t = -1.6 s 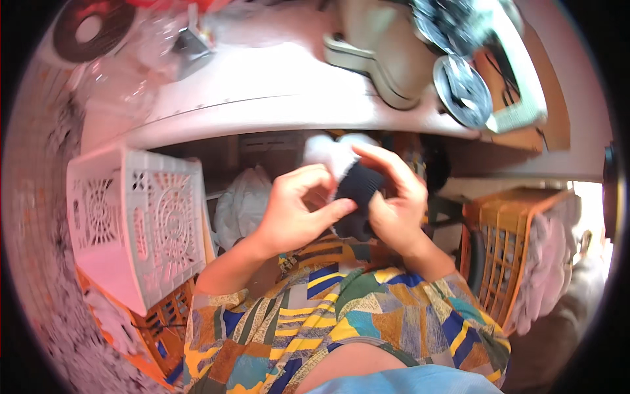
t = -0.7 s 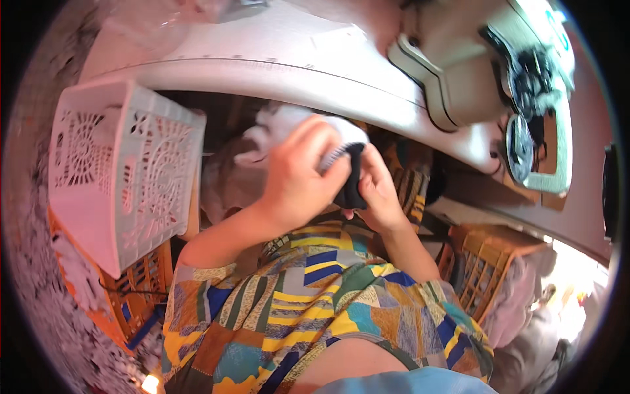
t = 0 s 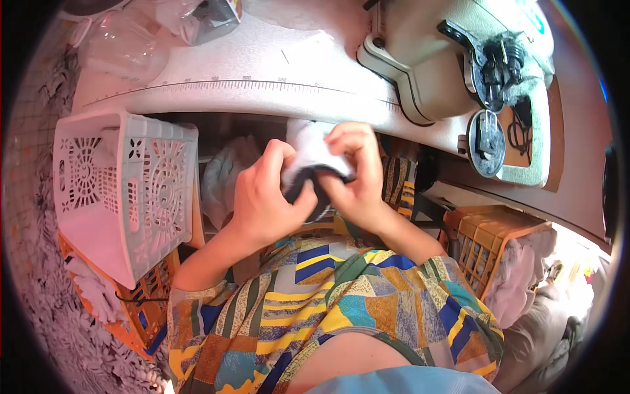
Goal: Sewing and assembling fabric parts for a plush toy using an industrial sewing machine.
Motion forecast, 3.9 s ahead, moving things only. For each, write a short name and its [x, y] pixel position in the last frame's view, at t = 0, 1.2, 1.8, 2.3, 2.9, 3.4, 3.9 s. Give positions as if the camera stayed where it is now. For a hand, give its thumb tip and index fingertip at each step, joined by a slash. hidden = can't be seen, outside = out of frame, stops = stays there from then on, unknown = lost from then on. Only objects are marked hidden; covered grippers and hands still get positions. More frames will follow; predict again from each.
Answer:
white plush glove with black cuff: [313, 163] [76, 189] hidden hidden hidden hidden hidden
white plush glove: hidden hidden hidden hidden [525, 263] [529, 229] [450, 208]
black ribbed cuff: hidden hidden hidden [527, 106] [527, 106] [527, 106] [509, 87]
left hand: [306, 183]/[292, 170] [76, 194]/[80, 186] [42, 242]/[37, 223] [230, 185]/[238, 191] [389, 227]/[388, 222] [498, 241]/[545, 237] [420, 244]/[436, 243]
right hand: [323, 169]/[333, 149] [297, 213]/[275, 184] [509, 195]/[519, 194] [541, 153]/[546, 150] [522, 268]/[524, 275] [505, 249]/[529, 240] [525, 95]/[528, 92]

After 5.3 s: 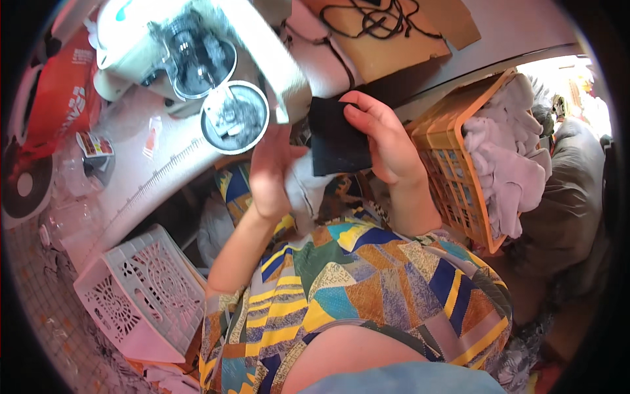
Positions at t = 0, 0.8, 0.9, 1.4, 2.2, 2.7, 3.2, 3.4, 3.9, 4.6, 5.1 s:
white plush glove: [307, 187] [296, 206] [295, 206] [303, 211] [307, 219] [277, 234] [274, 219] [287, 224] [278, 221] [271, 228] [275, 196]
black ribbed cuff: [340, 136] [305, 159] [299, 159] [301, 168] [303, 172] [289, 181] [272, 202] [279, 199] [266, 184] [255, 196] [257, 168]
left hand: [258, 125]/[296, 99] [273, 156]/[292, 145] [268, 157]/[285, 143] [281, 198]/[304, 158] [288, 203]/[306, 179] [296, 246]/[277, 201] [243, 234]/[250, 224] [254, 239]/[253, 234] [273, 247]/[254, 239] [261, 251]/[252, 244] [261, 213]/[252, 208]
right hand: [344, 107]/[338, 105] [348, 157]/[349, 147] [323, 193]/[326, 174] [310, 192]/[316, 171] [325, 171]/[309, 162] [308, 206]/[281, 201] [310, 212]/[286, 213] [311, 213]/[287, 212] [301, 251]/[284, 215] [294, 222]/[306, 211] [286, 187]/[279, 164]

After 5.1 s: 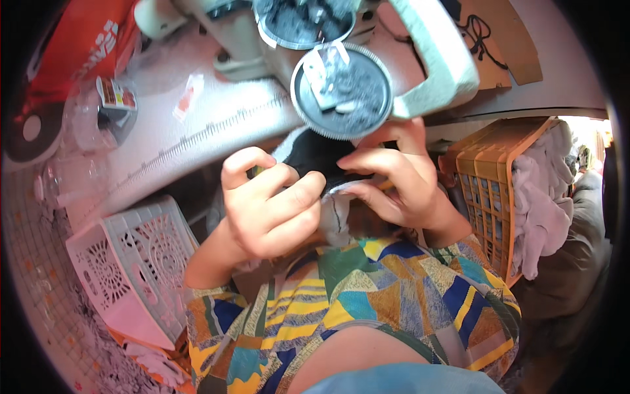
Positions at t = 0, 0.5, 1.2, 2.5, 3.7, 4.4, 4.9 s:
white plush glove: [333, 197] [288, 172] [312, 157] [289, 128] [287, 140] [314, 149] [291, 140]
black ribbed cuff: [317, 160] [263, 75] [285, 69] [272, 72] [264, 70] [295, 69] [270, 76]
left hand: [310, 213]/[304, 206] [249, 91]/[230, 95] [258, 93]/[263, 80] [240, 111]/[228, 112] [236, 104]/[220, 105] [282, 116]/[280, 94] [241, 113]/[229, 107]
right hand: [345, 189]/[348, 161] [324, 87]/[318, 64] [348, 62]/[347, 45] [328, 151]/[326, 127] [306, 163]/[314, 114] [304, 175]/[337, 86] [290, 173]/[294, 127]

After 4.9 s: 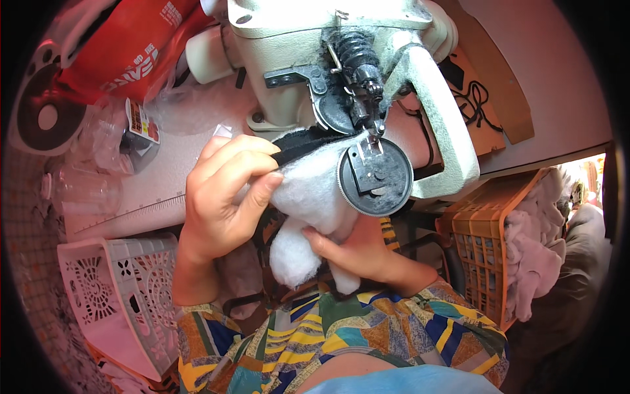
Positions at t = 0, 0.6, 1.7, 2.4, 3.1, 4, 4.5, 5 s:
white plush glove: [313, 205] [320, 225] [339, 226] [313, 193] [332, 206] [325, 203] [332, 202] [329, 234]
black ribbed cuff: [300, 144] [328, 139] [331, 139] [302, 138] [322, 138] [308, 135] [395, 123] [333, 188]
left hand: [274, 176]/[265, 169] [315, 170]/[310, 156] [320, 162]/[309, 155] [277, 167]/[266, 161] [316, 163]/[307, 156] [306, 163]/[310, 145] [309, 151]/[317, 140] [318, 195]/[320, 189]
right hand: [306, 234]/[313, 192] [325, 212]/[338, 171] [344, 213]/[362, 159] [330, 219]/[346, 175] [351, 199]/[385, 141] [355, 198]/[385, 143] [399, 166]/[410, 117] [369, 202]/[373, 182]

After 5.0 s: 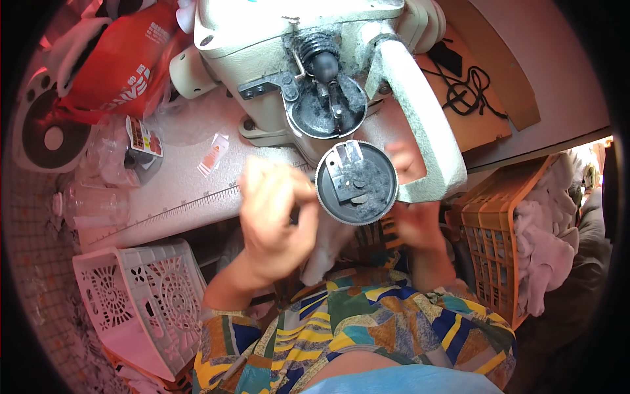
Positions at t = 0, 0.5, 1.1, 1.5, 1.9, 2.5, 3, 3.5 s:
white plush glove: [327, 236] [306, 228] [287, 246] [277, 253] [263, 229] [275, 234] [277, 221] [293, 226]
black ribbed cuff: [328, 190] [290, 235] [304, 228] [316, 223] [277, 249] [291, 267] [288, 252] [318, 270]
left hand: [315, 197]/[315, 192] [314, 259]/[296, 228] [274, 243]/[274, 236] [257, 237]/[256, 216] [297, 266]/[260, 257] [264, 274]/[260, 259] [269, 256]/[252, 247] [315, 277]/[301, 259]
right hand: [368, 200]/[372, 180] [315, 277]/[297, 267] [319, 261]/[312, 251] [347, 246]/[336, 240] [326, 275]/[299, 277] [313, 252]/[298, 236] [309, 258]/[304, 227] [315, 263]/[297, 251]

